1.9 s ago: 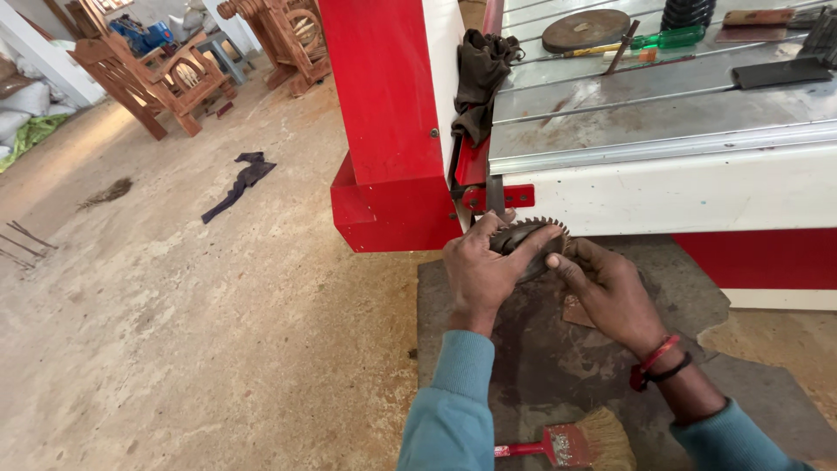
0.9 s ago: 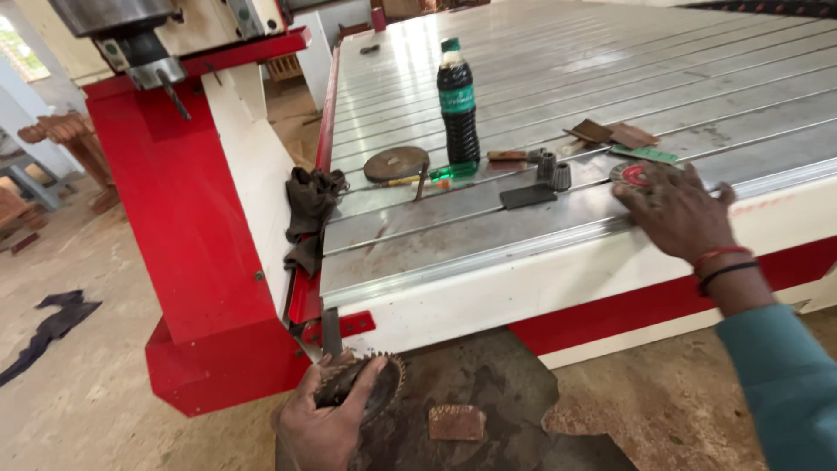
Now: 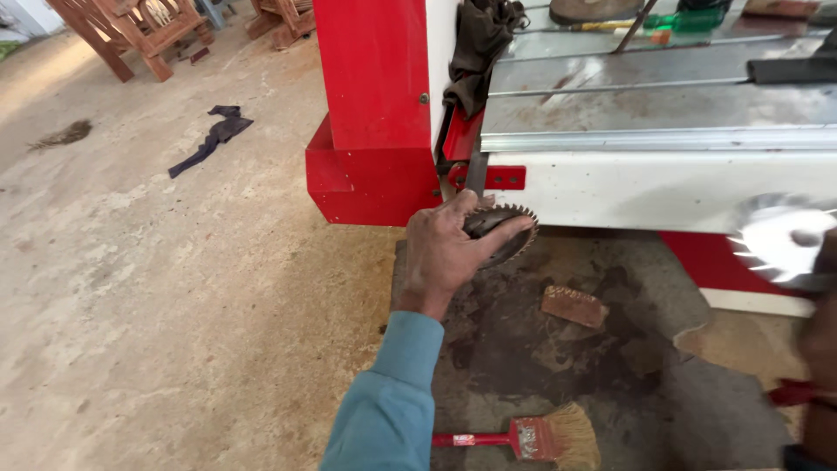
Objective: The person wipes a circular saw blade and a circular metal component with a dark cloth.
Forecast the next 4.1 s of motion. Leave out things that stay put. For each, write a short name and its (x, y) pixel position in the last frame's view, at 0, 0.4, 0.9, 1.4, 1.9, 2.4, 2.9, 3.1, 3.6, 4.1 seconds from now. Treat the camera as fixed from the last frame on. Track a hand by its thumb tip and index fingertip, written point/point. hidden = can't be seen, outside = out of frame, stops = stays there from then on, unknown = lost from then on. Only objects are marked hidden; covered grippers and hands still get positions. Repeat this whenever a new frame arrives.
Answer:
toothed circular saw blade: (500, 234) (503, 230) (503, 229) (502, 231) (506, 239) (487, 250) (459, 237) (458, 237) (496, 238) (505, 244)
silver cutting disc with red label: (789, 241) (646, 243) (589, 235) (586, 239) (594, 240) (606, 248) (591, 256) (582, 261) (583, 262) (601, 265)
flat dark metal file: (477, 174) (477, 174) (477, 174) (477, 174) (477, 174) (477, 174) (481, 166) (481, 166) (490, 163) (485, 168)
small dark cloth scrap: hidden (647, 252) (595, 243) (594, 243) (600, 246) (614, 255) (601, 264) (596, 270) (599, 273) (602, 275)
left hand: (525, 224)/(489, 213) (524, 211)/(492, 199) (524, 220)/(490, 217) (523, 222)/(485, 221) (525, 219)/(502, 215) (507, 233)/(472, 227) (470, 210)/(447, 210) (472, 214)/(444, 215) (508, 217)/(481, 222) (521, 216)/(480, 212)
right hand: (788, 284)/(804, 258) (645, 218)/(655, 192) (575, 218)/(588, 193) (577, 212)/(591, 190) (590, 215)/(597, 197) (607, 223)/(612, 199) (593, 231)/(597, 204) (583, 236)/(589, 210) (579, 237)/(587, 215) (589, 251)/(603, 219)

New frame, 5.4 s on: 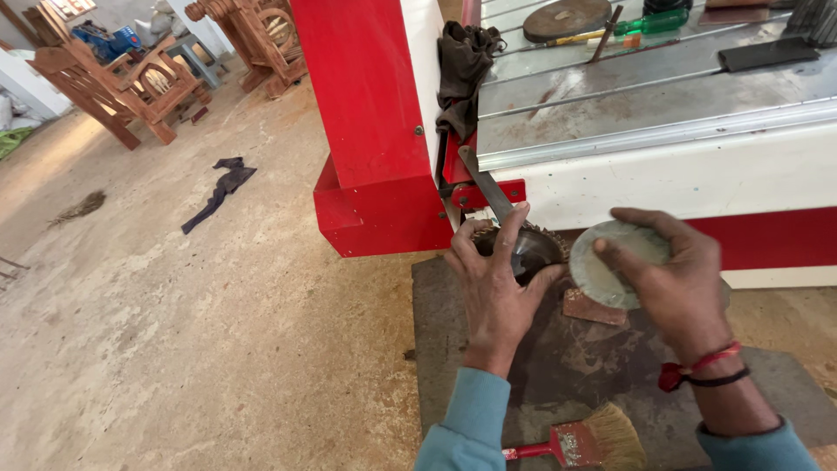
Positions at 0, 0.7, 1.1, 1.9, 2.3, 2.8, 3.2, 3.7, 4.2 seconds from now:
toothed circular saw blade: (523, 255) (537, 252) (533, 265) (511, 256) (507, 255) (511, 258) (507, 258) stops
silver cutting disc with red label: (621, 264) (587, 240) hidden hidden hidden (604, 259) (607, 254) (598, 252) (598, 253)
flat dark metal file: (487, 186) (481, 187) (478, 196) (468, 205) (472, 207) (473, 212) (464, 217) (461, 222) (460, 224)
left hand: (563, 275)/(525, 208) (578, 277)/(542, 209) (582, 305)/(540, 219) (559, 292)/(514, 208) (553, 282)/(514, 212) (543, 278)/(514, 216) (541, 279)/(514, 221) (547, 284)/(516, 226) (545, 280)/(518, 227)
right hand: (600, 246)/(614, 218) (575, 213)/(570, 228) (557, 239)/(558, 240) (534, 225)/(517, 236) (538, 206)/(519, 213) (589, 246)/(596, 213) (584, 240)/(596, 207) (576, 239)/(589, 208) (575, 234)/(591, 204)

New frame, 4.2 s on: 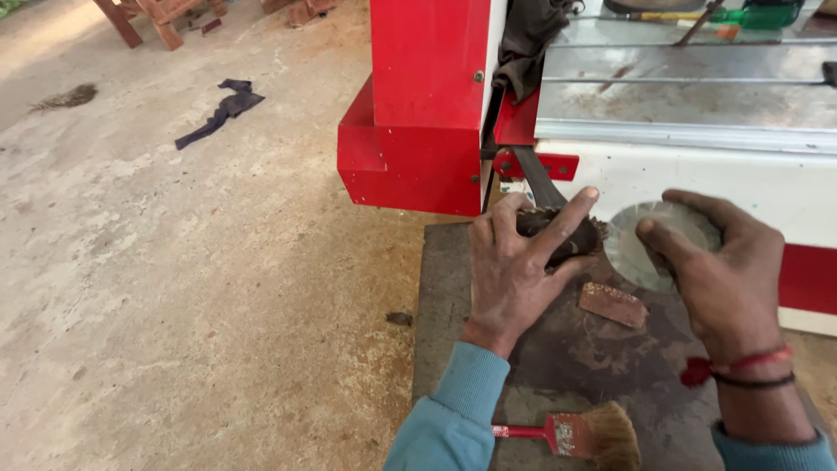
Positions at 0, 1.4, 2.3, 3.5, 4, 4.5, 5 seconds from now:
silver cutting disc with red label: (660, 246) (674, 253) (673, 250) (667, 237) (665, 245) (683, 254) (693, 253)
flat dark metal file: (538, 178) (543, 184) (545, 180) (545, 184) (546, 183) (550, 181) (555, 172)
left hand: (592, 264)/(591, 197) (594, 268)/(599, 209) (601, 262)/(594, 199) (601, 255)/(597, 214) (599, 257)/(602, 213) (606, 255)/(599, 195) (607, 256)/(575, 176)
right hand: (642, 221)/(665, 193) (660, 231)/(687, 203) (660, 227)/(688, 197) (652, 218)/(684, 190) (655, 214)/(691, 189) (673, 230)/(712, 203) (681, 233)/(712, 204)

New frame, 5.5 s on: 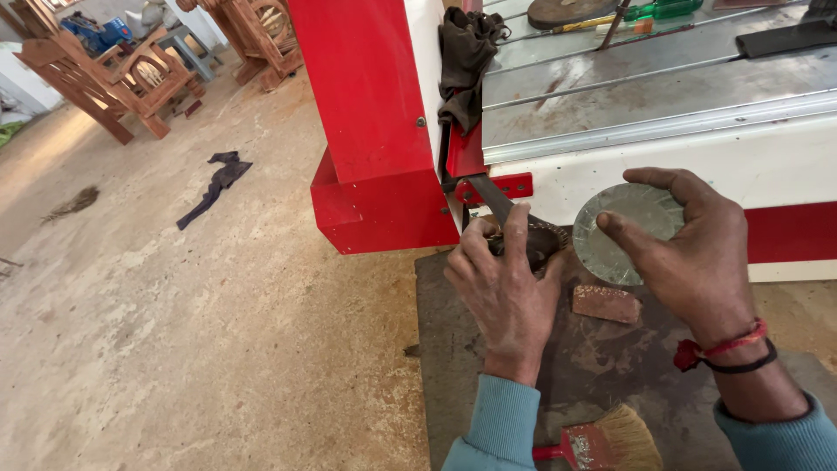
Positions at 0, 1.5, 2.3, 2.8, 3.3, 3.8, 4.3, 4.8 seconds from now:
silver cutting disc with red label: (629, 234) (624, 219) (629, 212) (621, 206) (619, 201) (622, 211) (632, 228) (626, 220)
left hand: (572, 257)/(521, 205) (568, 246)/(532, 204) (571, 242)/(537, 200) (573, 246)/(542, 205) (575, 253)/(543, 212) stops
right hand: (602, 221)/(630, 184) (597, 196)/(624, 161) (608, 183)/(632, 153) (604, 186)/(632, 155) (603, 187)/(631, 155) (600, 183)/(628, 150) (606, 198)/(635, 164) (615, 202)/(639, 174)

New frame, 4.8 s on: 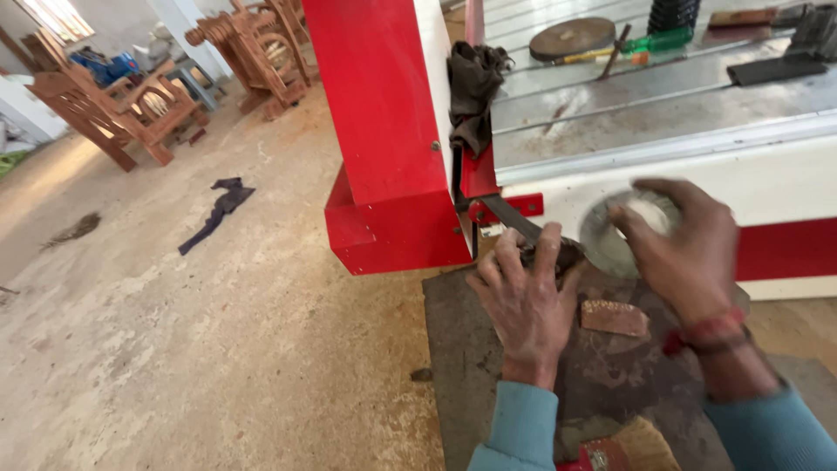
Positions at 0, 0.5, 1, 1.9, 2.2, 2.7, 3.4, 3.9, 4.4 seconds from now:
silver cutting disc with red label: (630, 233) (620, 223) (621, 227) (624, 231) (619, 226) (618, 220) (629, 232) (621, 220) (587, 293)
right hand: (620, 216)/(640, 191) (612, 211)/(634, 186) (607, 212)/(628, 190) (617, 217)/(638, 193) (612, 214)/(633, 189) (611, 209)/(632, 184) (616, 211)/(639, 186) (614, 200)/(634, 179) (566, 267)/(566, 263)

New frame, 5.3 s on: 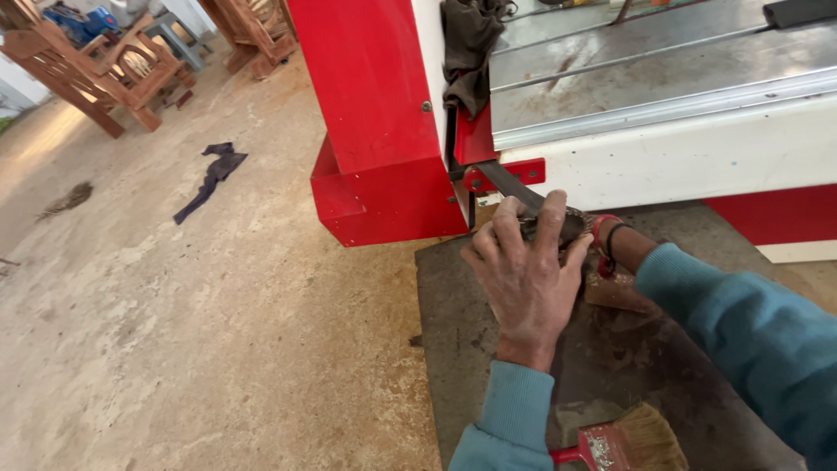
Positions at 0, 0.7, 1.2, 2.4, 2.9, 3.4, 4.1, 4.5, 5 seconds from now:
silver cutting disc with red label: hidden (739, 240) (709, 276) (674, 209) (652, 218) (646, 219) (641, 191) (648, 213) (651, 208)
right hand: (590, 268)/(593, 262) (728, 214)/(733, 213) (699, 254)/(719, 280) (648, 189)/(664, 154) (623, 201)/(643, 168) (618, 191)/(646, 155) (625, 178)/(651, 150) (623, 182)/(651, 151) (629, 176)/(655, 148)

